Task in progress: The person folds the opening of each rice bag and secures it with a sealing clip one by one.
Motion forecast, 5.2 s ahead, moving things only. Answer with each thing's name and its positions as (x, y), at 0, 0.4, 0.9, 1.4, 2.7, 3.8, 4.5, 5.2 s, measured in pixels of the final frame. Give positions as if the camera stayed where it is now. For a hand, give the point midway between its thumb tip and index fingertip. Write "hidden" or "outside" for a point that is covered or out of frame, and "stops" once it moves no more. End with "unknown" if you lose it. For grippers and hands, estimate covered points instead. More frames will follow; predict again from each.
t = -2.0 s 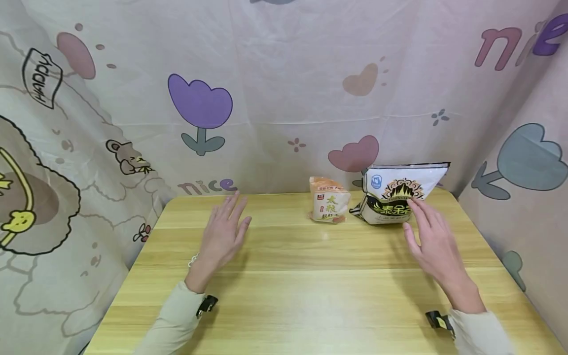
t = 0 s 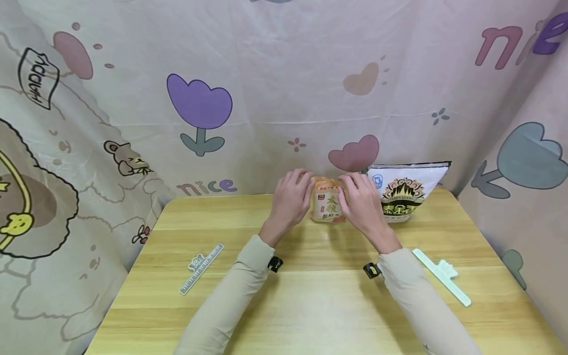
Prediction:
small orange and white rice bag: (327, 201) (326, 201) (326, 202) (323, 205) (297, 230) (302, 233) stops
left hand: (309, 180) (316, 178) (317, 184) (314, 190) (290, 213) (296, 216) stops
right hand: (336, 184) (331, 182) (328, 185) (326, 193) (300, 216) (304, 217) (315, 223) (320, 227)

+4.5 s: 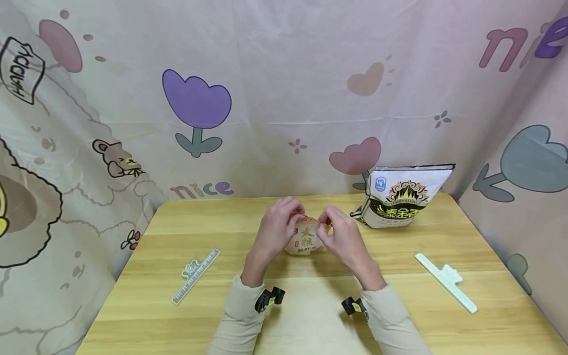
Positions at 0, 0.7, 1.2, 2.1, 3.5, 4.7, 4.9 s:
right hand: (317, 226) (322, 232) (305, 221) (304, 222) (322, 232) (306, 223) (307, 224)

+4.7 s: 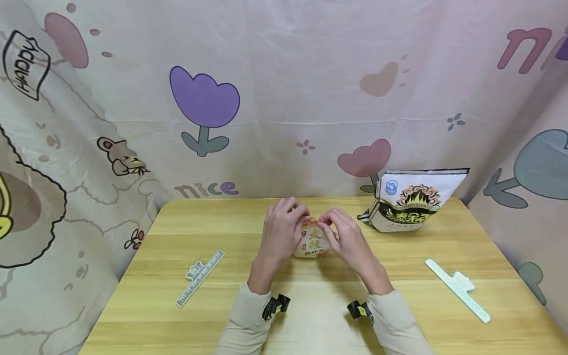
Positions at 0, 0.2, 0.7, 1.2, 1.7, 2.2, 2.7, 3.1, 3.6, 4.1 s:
right hand: (315, 226) (316, 227) (321, 229) (325, 233) (327, 236) (329, 237) (333, 235) (341, 239) (351, 245) (367, 249)

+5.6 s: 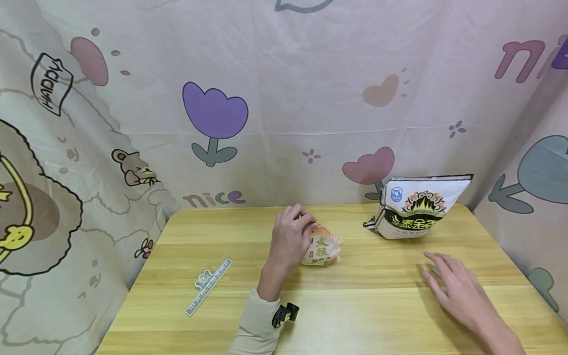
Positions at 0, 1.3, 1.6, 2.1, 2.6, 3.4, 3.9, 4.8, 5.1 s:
mint green sealing clip: (468, 294) (468, 294) (464, 291) (464, 291) (465, 292) (459, 288) (452, 283) (436, 272) (428, 266)
right hand: (422, 265) (461, 279) (465, 283) (467, 288) (468, 286) (460, 283) (450, 280) (432, 268) (426, 263)

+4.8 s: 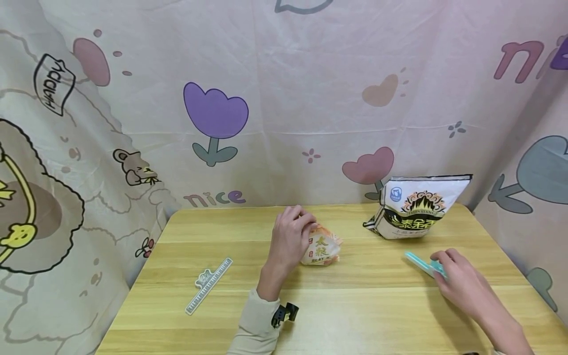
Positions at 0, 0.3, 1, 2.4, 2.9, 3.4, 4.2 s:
mint green sealing clip: (435, 271) (426, 265) (415, 257) (389, 236) (376, 229) (366, 227) (356, 224)
right hand: (431, 268) (425, 263) (412, 255) (387, 236) (375, 230) (366, 225) (356, 222)

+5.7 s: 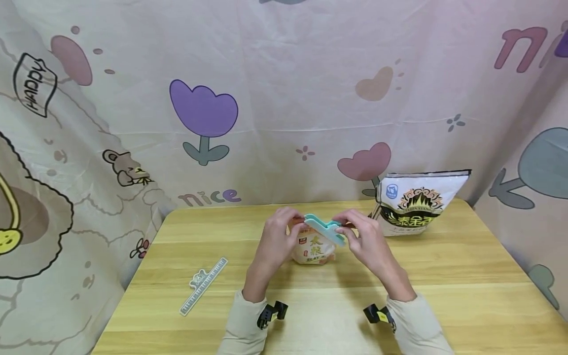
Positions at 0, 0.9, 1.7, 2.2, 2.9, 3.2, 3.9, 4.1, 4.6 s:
small orange and white rice bag: (312, 246) (313, 245) (312, 245) (311, 245) (306, 244) (303, 244) (281, 234) (271, 230) (251, 226)
mint green sealing clip: (326, 230) (321, 232) (319, 230) (318, 229) (310, 225) (305, 221) (274, 208) (263, 205) (241, 200)
left hand: (300, 225) (294, 221) (290, 221) (289, 222) (289, 224) (285, 222) (257, 208) (247, 206) (224, 201)
right hand: (331, 227) (325, 229) (322, 228) (318, 229) (305, 226) (302, 225) (272, 211) (262, 209) (239, 202)

